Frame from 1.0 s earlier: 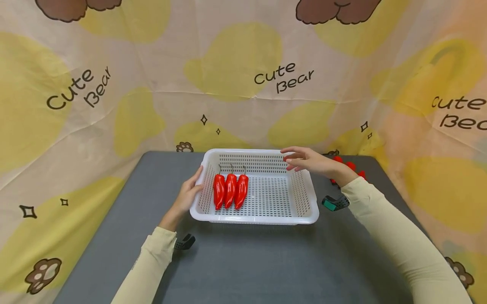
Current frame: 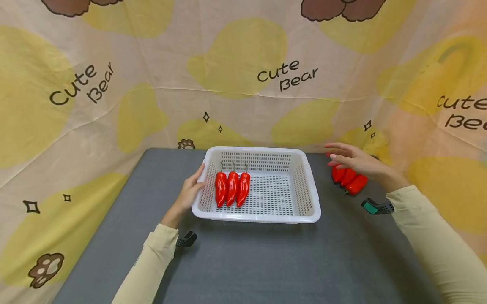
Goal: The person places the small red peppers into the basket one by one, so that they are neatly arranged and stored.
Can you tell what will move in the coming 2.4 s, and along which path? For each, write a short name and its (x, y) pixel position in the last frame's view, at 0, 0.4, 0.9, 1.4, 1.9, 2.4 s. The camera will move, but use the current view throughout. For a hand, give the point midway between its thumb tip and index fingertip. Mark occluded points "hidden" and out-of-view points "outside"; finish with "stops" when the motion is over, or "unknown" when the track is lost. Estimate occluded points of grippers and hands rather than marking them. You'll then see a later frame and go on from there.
right hand: (325, 153) (339, 156) (352, 163) (356, 174) (350, 185) (358, 190)

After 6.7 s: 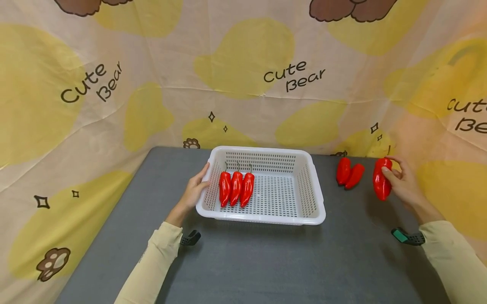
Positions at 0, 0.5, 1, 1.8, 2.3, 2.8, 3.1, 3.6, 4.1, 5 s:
small red pepper: (382, 178) (374, 175) (364, 173) (336, 171) (318, 164) (293, 154) (275, 157) (264, 172) (263, 183) (259, 189)
right hand: (383, 164) (374, 161) (361, 160) (333, 158) (315, 151) (290, 140) (272, 146) (257, 161) (256, 172) (254, 176)

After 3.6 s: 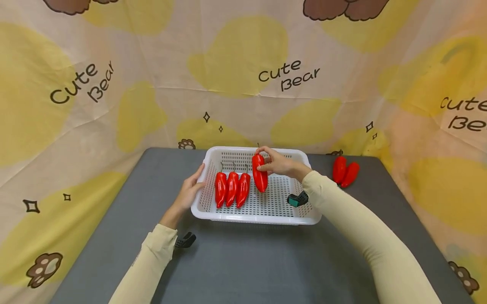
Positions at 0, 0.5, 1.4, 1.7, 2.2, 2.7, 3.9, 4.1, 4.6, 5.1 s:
small red pepper: (259, 172) (259, 183) (255, 189) stops
right hand: (253, 161) (252, 172) (250, 176) (250, 176) (253, 173) (259, 163) (293, 146) (302, 144) (318, 147) (332, 152)

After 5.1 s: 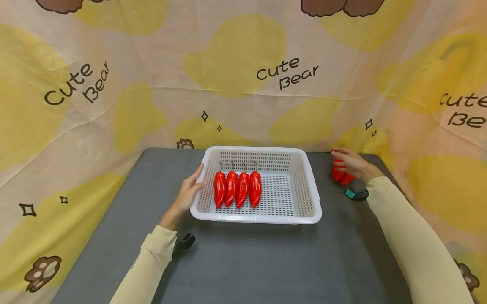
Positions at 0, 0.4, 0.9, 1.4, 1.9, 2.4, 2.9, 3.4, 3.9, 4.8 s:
small red pepper: (339, 170) (339, 170) (336, 171) (330, 174) (330, 177) (328, 181) (326, 185) (326, 188) (327, 182) (317, 157)
right hand: (331, 151) (336, 153) (333, 159) (328, 170) (326, 174) (322, 178) (318, 182) (318, 184) (322, 177) (314, 152)

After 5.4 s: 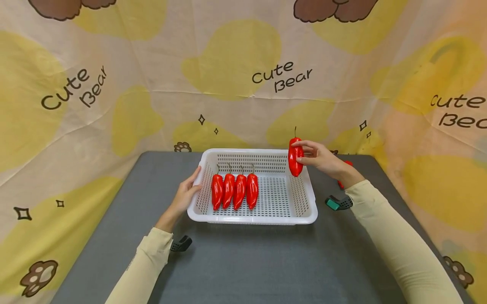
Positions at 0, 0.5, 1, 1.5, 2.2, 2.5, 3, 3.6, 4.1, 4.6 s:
small red pepper: (295, 157) (280, 162) (271, 169) (265, 181) (266, 190) stops
right hand: (292, 153) (276, 158) (266, 166) (260, 177) (259, 187) (259, 186) (265, 176) (285, 151) (306, 144) (327, 146)

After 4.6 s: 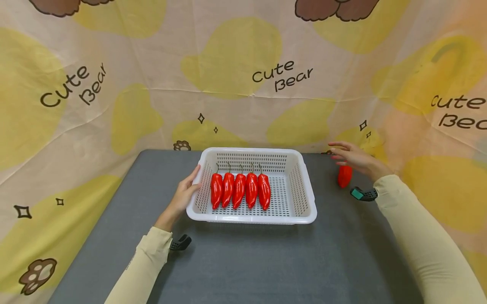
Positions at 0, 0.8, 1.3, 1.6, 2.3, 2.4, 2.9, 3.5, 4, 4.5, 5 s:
small red pepper: (345, 176) (345, 176) (344, 174) (344, 174) (343, 175) (343, 175) (341, 171) (336, 167) (330, 165) (324, 164) (315, 161)
right hand: (327, 146) (343, 156) (343, 165) (342, 169) (341, 173) (341, 173) (339, 169) (332, 166) (327, 164) (322, 163) (315, 161)

